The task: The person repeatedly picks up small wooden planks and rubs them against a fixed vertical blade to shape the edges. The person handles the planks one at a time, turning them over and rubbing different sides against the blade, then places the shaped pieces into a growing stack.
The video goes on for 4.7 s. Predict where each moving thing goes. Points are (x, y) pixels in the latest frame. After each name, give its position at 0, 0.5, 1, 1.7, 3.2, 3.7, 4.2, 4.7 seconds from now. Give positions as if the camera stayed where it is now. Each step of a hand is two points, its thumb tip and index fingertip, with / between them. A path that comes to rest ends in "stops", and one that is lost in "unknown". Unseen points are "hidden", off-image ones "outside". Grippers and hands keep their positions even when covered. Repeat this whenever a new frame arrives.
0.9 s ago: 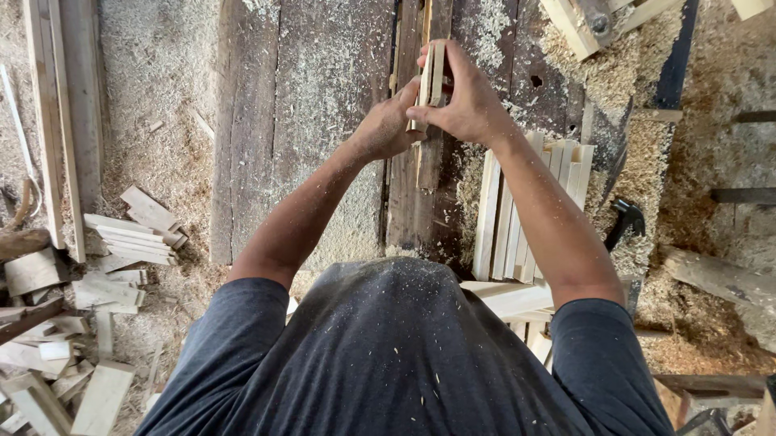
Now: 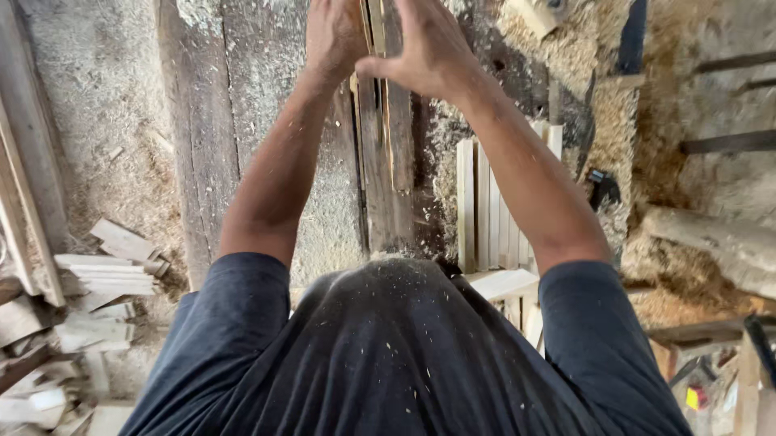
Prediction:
small pale wooden plank: (373, 27) (163, 244) hidden hidden hidden hidden hidden hidden
small pale wooden plank: (466, 203) (491, 186) (410, 179) (362, 89) (378, 46) (378, 95) (379, 96) (381, 82)
right hand: (370, 70)/outside (483, 137)/(511, 116) (431, 120)/(435, 94) (351, 121)/(356, 50) (361, 95)/(374, 29) (357, 114)/(364, 47) (359, 127)/(368, 65) (363, 115)/(372, 52)

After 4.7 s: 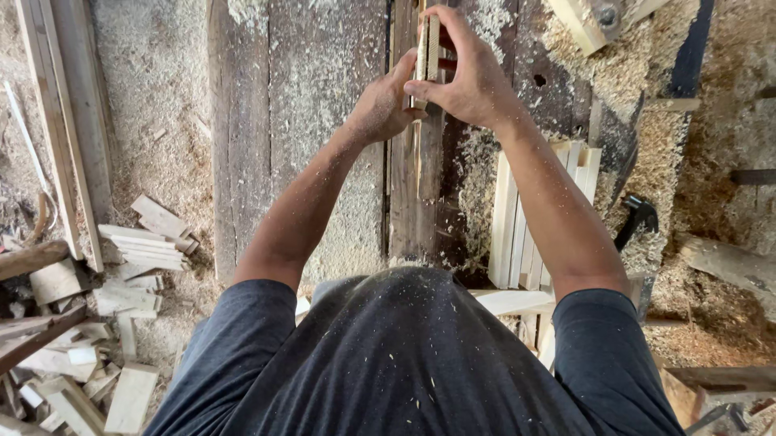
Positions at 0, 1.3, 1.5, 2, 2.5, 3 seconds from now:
small pale wooden plank: (427, 61) (141, 389) hidden hidden hidden hidden
small pale wooden plank: (502, 220) (526, 194) (484, 201) (462, 222) (456, 100) (455, 77)
left hand: (427, 117)/(417, 53) (183, 358)/(149, 389) (216, 314)/(198, 316) (463, 216)/(454, 143) (453, 134)/(449, 76) (446, 132)/(439, 67)
right hand: (405, 94)/(422, 27) (542, 149)/(567, 117) (522, 153)/(536, 124) (461, 188)/(478, 98) (437, 125)/(457, 54) (438, 112)/(460, 35)

